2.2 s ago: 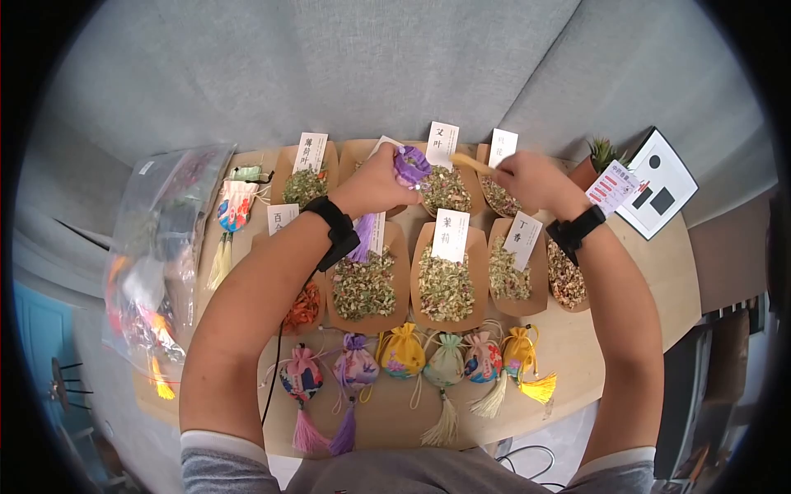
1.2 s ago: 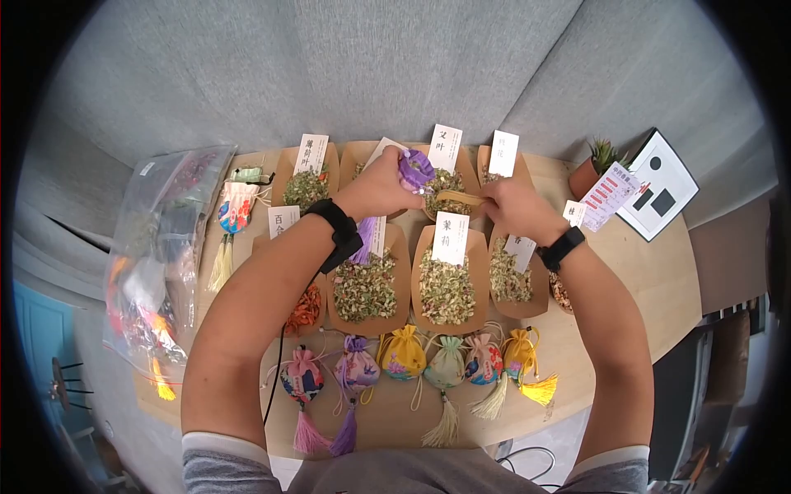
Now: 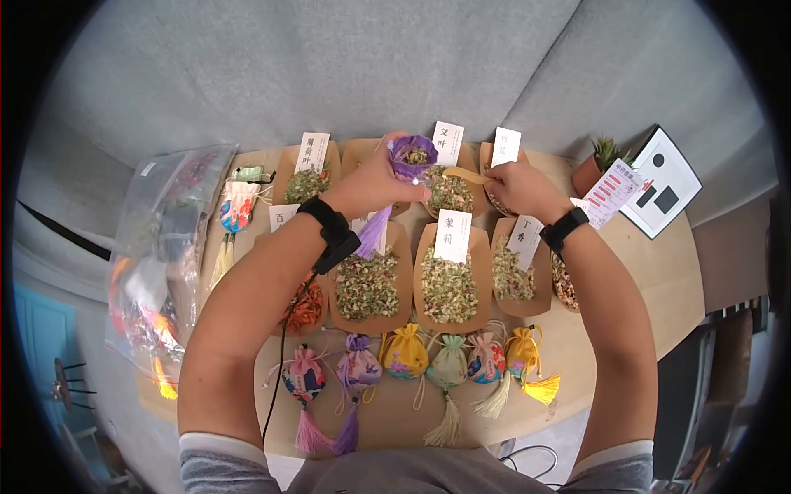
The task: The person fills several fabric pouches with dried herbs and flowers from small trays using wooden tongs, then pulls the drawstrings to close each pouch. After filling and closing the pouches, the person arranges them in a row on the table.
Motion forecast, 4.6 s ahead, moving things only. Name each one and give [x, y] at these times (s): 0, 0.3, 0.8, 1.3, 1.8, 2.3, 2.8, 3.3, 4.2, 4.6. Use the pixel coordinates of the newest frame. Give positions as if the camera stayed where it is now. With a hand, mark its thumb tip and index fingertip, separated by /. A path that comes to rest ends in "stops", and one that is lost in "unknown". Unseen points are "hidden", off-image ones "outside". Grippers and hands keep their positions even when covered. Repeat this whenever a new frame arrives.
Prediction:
wooden tongs: [472, 177] [460, 194] [479, 185] [482, 183] [467, 196] [465, 198] [461, 158] [470, 188] [473, 171] [469, 150]
purple floral pouch with purple tassel: [410, 161] [398, 149] [410, 159] [407, 160] [405, 161] [409, 162] stops
left hand: [430, 190]/[423, 148] [423, 177]/[422, 161] [430, 188]/[420, 156] [429, 190]/[417, 154] [425, 190]/[415, 155] [428, 191]/[412, 154] [425, 192]/[412, 154] [419, 194]/[405, 158] stops
right hand: [490, 187]/[491, 183] [481, 202]/[480, 199] [505, 197]/[498, 185] [501, 192]/[501, 190] [486, 201]/[486, 200] [486, 205]/[484, 197] [490, 170]/[490, 165] [485, 193]/[493, 198] [498, 184]/[495, 177] [491, 166]/[490, 165]

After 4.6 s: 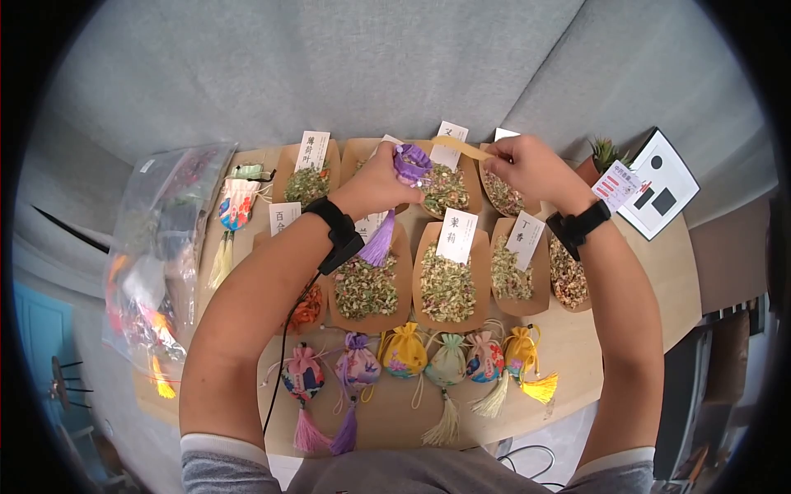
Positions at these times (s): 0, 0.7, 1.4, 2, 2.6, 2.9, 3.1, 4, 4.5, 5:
wooden tongs: [470, 151] [458, 197] [476, 154] [462, 114] [353, 380] [412, 419] [462, 472] [507, 478] [563, 452] [639, 391]
purple floral pouch with purple tassel: [409, 167] [405, 165] [408, 165] [366, 154] [340, 395] [362, 427] [369, 454] [382, 486] [423, 448] [587, 422]
left hand: [422, 194]/[407, 158] [416, 195]/[401, 157] [416, 193]/[402, 156] [416, 192]/[351, 138] [292, 441]/[286, 403] [279, 464]/[300, 460] [268, 483]/[292, 484] outside [429, 485]/[437, 446] outside/[509, 453]
right hand: [491, 166]/[490, 165] [476, 204]/[475, 200] [500, 171]/[494, 163] [450, 202]/[457, 172] [357, 427]/[348, 396] [395, 457]/[395, 439] [419, 486]/[422, 479] [491, 485]/[487, 491] [513, 473]/[509, 454] [602, 409]/[612, 384]

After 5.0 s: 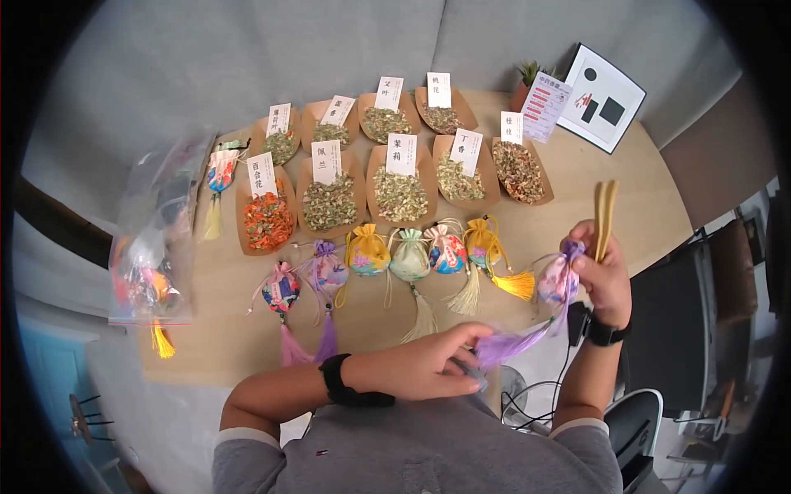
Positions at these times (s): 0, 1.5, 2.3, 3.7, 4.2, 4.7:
wooden tongs: [603, 230] [431, 138] [256, 121] [341, 114] [341, 116] [338, 130]
purple floral pouch with purple tassel: [560, 278] [511, 246] stops
cream pouch with red and blue print and pale tassel: [221, 169] [206, 153] [243, 182] [243, 135] [255, 137] [265, 136]
left hand: [471, 382]/[487, 332] [197, 154]/[199, 141] [274, 185]/[217, 137] [256, 153]/[238, 106] [266, 158]/[252, 112] [273, 156]/[262, 113]
right hand: [569, 257]/[571, 231] [407, 164]/[406, 152] [242, 161]/[255, 150] [363, 115]/[365, 114] [356, 114]/[359, 116] [356, 126]/[350, 125]

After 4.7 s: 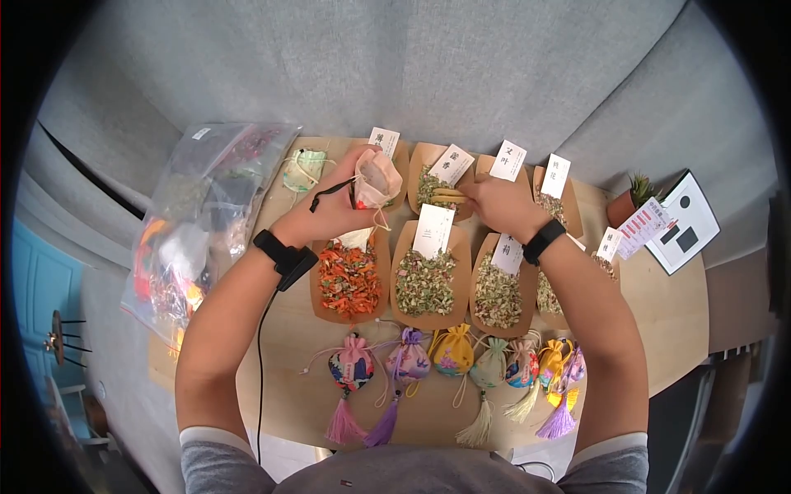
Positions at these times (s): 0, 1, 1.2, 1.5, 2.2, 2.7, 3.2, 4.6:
wooden tongs: [454, 195] [473, 176] [466, 194] [454, 202] [467, 160] [472, 199] [453, 208] [449, 204]
cream pouch with red and blue print and pale tassel: [374, 180] [401, 172] stops
left hand: [386, 218]/[380, 151] [407, 203]/[400, 150] [407, 207]/[398, 153] [406, 209]/[397, 156] [415, 210]/[404, 153] [412, 207]/[392, 150] [413, 207]/[403, 154] [412, 207]/[398, 150]
right hand: [476, 201]/[467, 194] [487, 181]/[491, 182] [481, 200]/[485, 203] [474, 207]/[475, 205] [490, 172]/[482, 163] [489, 200]/[492, 198] [480, 212]/[478, 211] [467, 208]/[470, 207]

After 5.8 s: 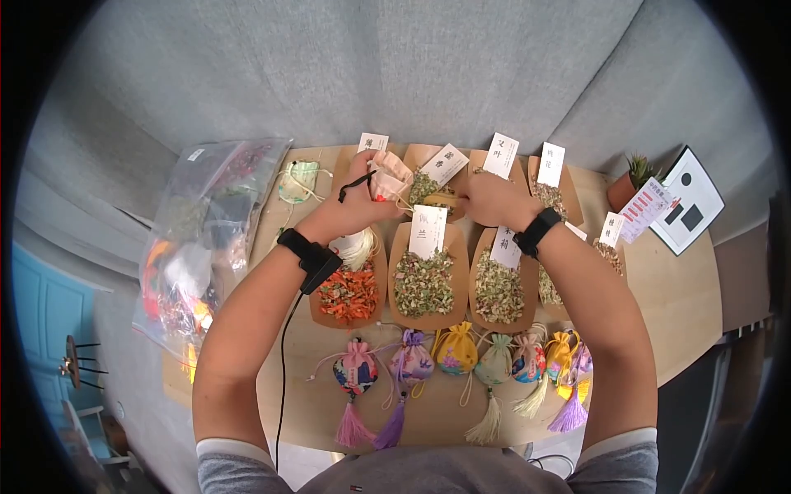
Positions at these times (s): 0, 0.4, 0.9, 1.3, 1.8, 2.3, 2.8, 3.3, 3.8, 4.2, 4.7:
wooden tongs: [449, 201] [443, 204] [431, 161] [439, 184] [439, 202] [445, 151] [463, 197] [449, 206] [441, 159] [454, 187] [440, 205]
right hand: [469, 203]/[471, 205] [462, 205]/[466, 203] [458, 165]/[461, 163] [456, 188]/[460, 189] [455, 204]/[460, 203] [468, 165]/[469, 162] [478, 198]/[485, 200] [469, 209]/[473, 208] [463, 169]/[464, 167] [469, 192]/[470, 190] [457, 209]/[462, 208]

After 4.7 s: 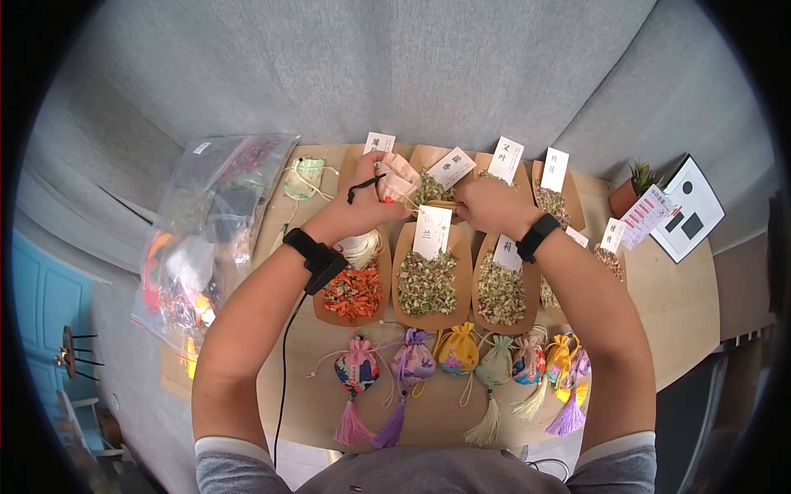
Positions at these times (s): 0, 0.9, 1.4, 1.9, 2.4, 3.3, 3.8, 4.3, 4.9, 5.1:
wooden tongs: [445, 206] [472, 188] [452, 210] [460, 168] [458, 189] [456, 176] [456, 167] [443, 199] [455, 186] [459, 163]
right hand: [462, 210]/[467, 210] [483, 191]/[491, 192] [472, 212]/[475, 211] [480, 179]/[480, 175] [470, 193]/[474, 191] [475, 184]/[474, 179] [472, 179]/[473, 175] [458, 203]/[465, 203] [472, 194]/[472, 190] [475, 174]/[477, 173]

